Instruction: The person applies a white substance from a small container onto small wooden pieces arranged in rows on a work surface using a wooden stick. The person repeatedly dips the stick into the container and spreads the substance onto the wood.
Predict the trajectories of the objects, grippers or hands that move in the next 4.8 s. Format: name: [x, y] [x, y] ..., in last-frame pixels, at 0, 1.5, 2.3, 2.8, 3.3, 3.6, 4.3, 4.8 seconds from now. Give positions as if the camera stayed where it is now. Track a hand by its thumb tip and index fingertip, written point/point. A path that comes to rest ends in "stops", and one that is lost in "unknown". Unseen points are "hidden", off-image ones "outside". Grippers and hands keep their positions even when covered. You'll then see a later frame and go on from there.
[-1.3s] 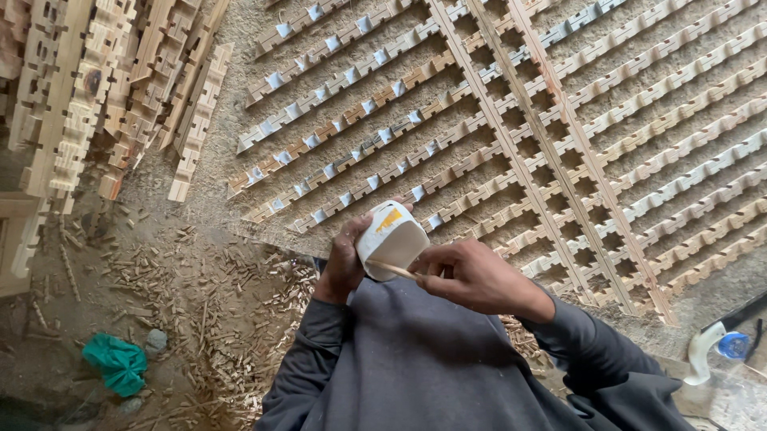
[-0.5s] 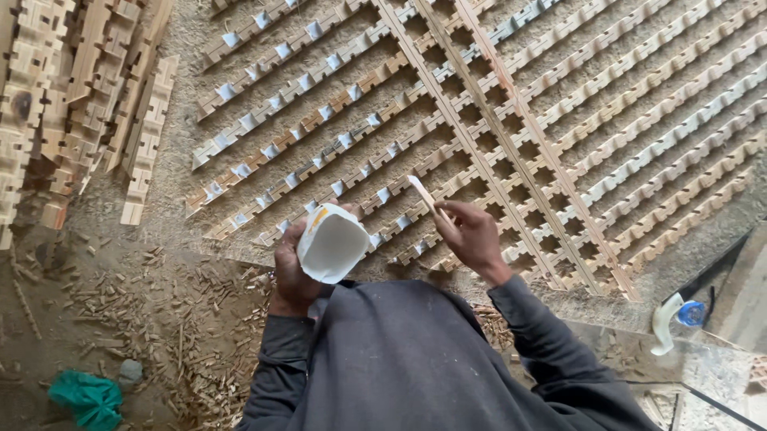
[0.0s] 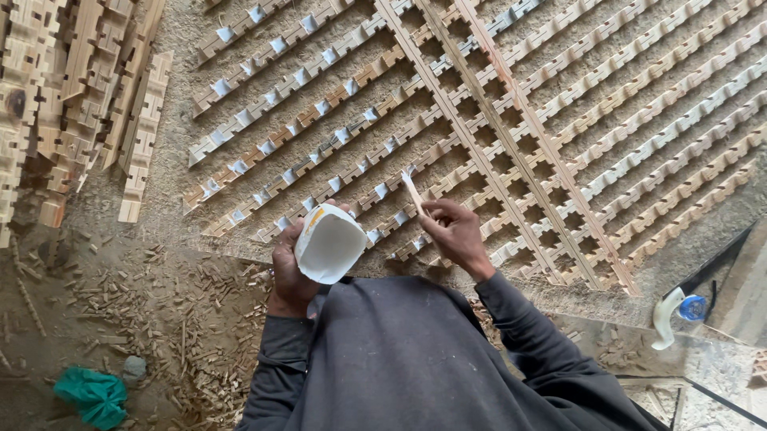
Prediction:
white plastic glue container: [330, 244] [364, 252] [339, 248] [347, 248] [347, 250] [369, 253] [375, 242] [339, 243]
flat wooden glue stick: [417, 201] [387, 286] [452, 224] [441, 218] [436, 246] [406, 297] [412, 309] [483, 263]
left hand: [303, 223]/[331, 200] [347, 227]/[368, 218] [314, 225]/[343, 206] [321, 223]/[350, 204] [320, 225]/[350, 206] [345, 232]/[371, 213] [342, 217]/[367, 199] [310, 230]/[335, 202]
right hand: [419, 221]/[421, 208] [395, 293]/[382, 286] [464, 239]/[459, 226] [451, 242]/[447, 236] [453, 264]/[447, 246] [425, 307]/[413, 295] [414, 300]/[400, 288] [498, 273]/[489, 260]

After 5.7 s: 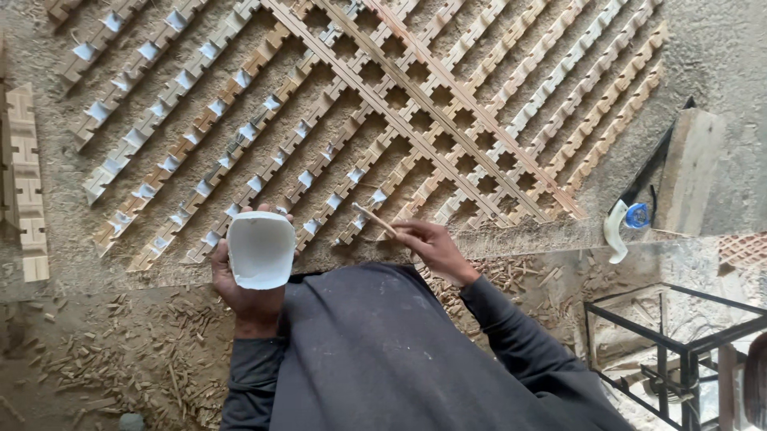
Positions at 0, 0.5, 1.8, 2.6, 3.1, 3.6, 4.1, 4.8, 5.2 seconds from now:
white plastic glue container: [261, 249] [267, 245] [275, 245] [293, 247] [276, 234] [209, 205] [176, 214] [175, 196] [167, 199]
flat wooden glue stick: [382, 224] [432, 235] [437, 212] [298, 271] [293, 258] [226, 83] outside outside outside
left hand: [224, 244]/[245, 208] [232, 238]/[255, 204] [239, 236]/[263, 202] [255, 239]/[281, 203] [235, 218]/[263, 190] [164, 186]/[196, 165] [131, 208]/[161, 179] [130, 189]/[163, 162] [121, 192]/[155, 164]
right hand: [399, 238]/[391, 224] [442, 252]/[438, 242] [462, 220]/[453, 217] [306, 271]/[298, 271] [298, 246]/[290, 261] [254, 81]/[238, 80] outside outside outside

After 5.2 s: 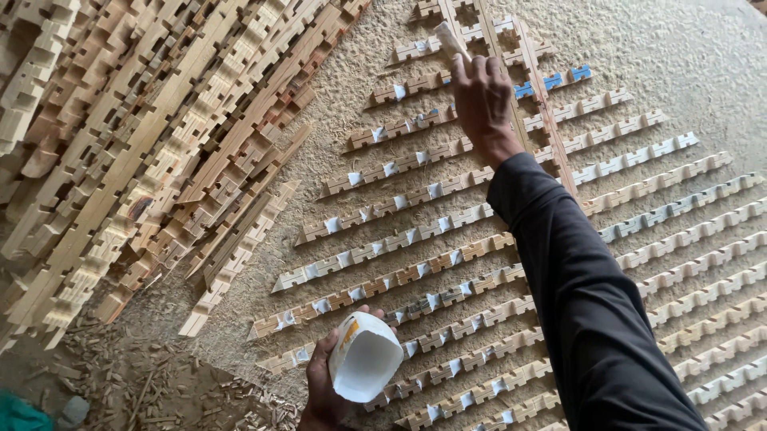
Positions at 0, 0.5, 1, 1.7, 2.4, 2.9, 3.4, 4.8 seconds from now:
white plastic glue container: [366, 357] [368, 326] [399, 339] [379, 324] [379, 327] [375, 322] [392, 332] [377, 328]
flat wooden glue stick: [455, 48] [426, 323] [423, 377] [472, 180] [442, 101] [466, 199] [422, 365] [457, 129]
left hand: [334, 331]/[366, 310] [330, 310]/[361, 286] [380, 315]/[409, 290] [355, 292]/[385, 285] [352, 301]/[380, 286] [346, 296]/[382, 285] [368, 310]/[398, 288] [352, 304]/[384, 284]
right hand: [455, 75]/[463, 53] [468, 315]/[443, 319] [433, 383]/[419, 367] [494, 187]/[476, 172] [440, 119]/[444, 117] [486, 212]/[472, 228] [438, 363]/[426, 356] [460, 146]/[462, 138]

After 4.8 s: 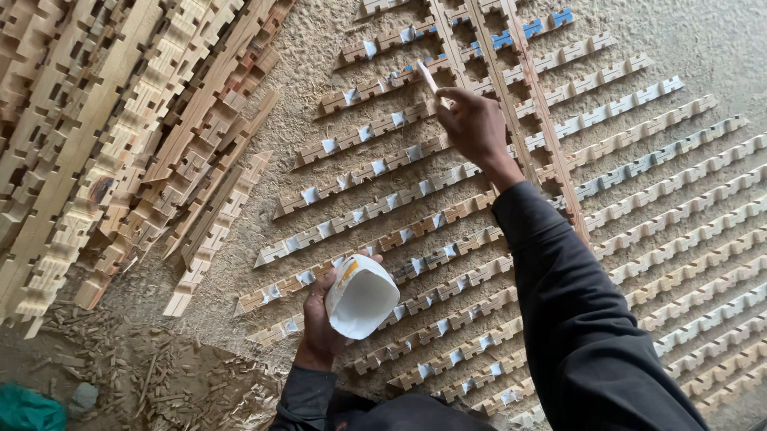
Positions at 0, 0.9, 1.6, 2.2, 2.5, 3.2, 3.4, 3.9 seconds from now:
white plastic glue container: [361, 296] [380, 300] [372, 304] [368, 300] [368, 300] [371, 306] [372, 305] [390, 310]
flat wooden glue stick: [433, 85] [409, 340] [463, 273] [449, 123] [433, 128] [452, 163] [455, 175] [467, 363]
left hand: [333, 274]/[365, 252] [350, 280]/[378, 255] [346, 284]/[375, 259] [343, 279]/[370, 257] [342, 277]/[369, 256] [345, 283]/[372, 260] [344, 282]/[372, 260] [359, 280]/[391, 267]
right hand: [437, 103]/[438, 95] [435, 350]/[421, 336] [485, 258]/[464, 252] [458, 147]/[453, 130] [442, 150]/[437, 134] [452, 191]/[451, 181] [446, 200]/[453, 192] [476, 358]/[458, 359]

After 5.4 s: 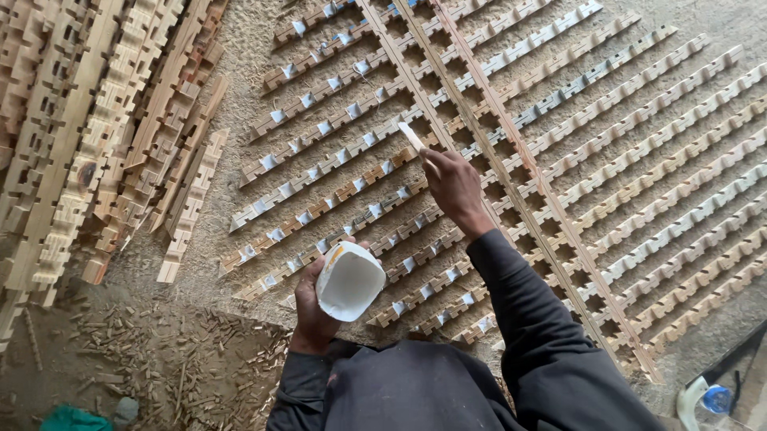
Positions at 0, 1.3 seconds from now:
white plastic glue container: [349, 281] [373, 291]
flat wooden glue stick: [418, 146] [404, 335]
left hand: [322, 262]/[350, 239] [346, 263]/[375, 248]
right hand: [426, 167]/[421, 155] [431, 343]/[418, 333]

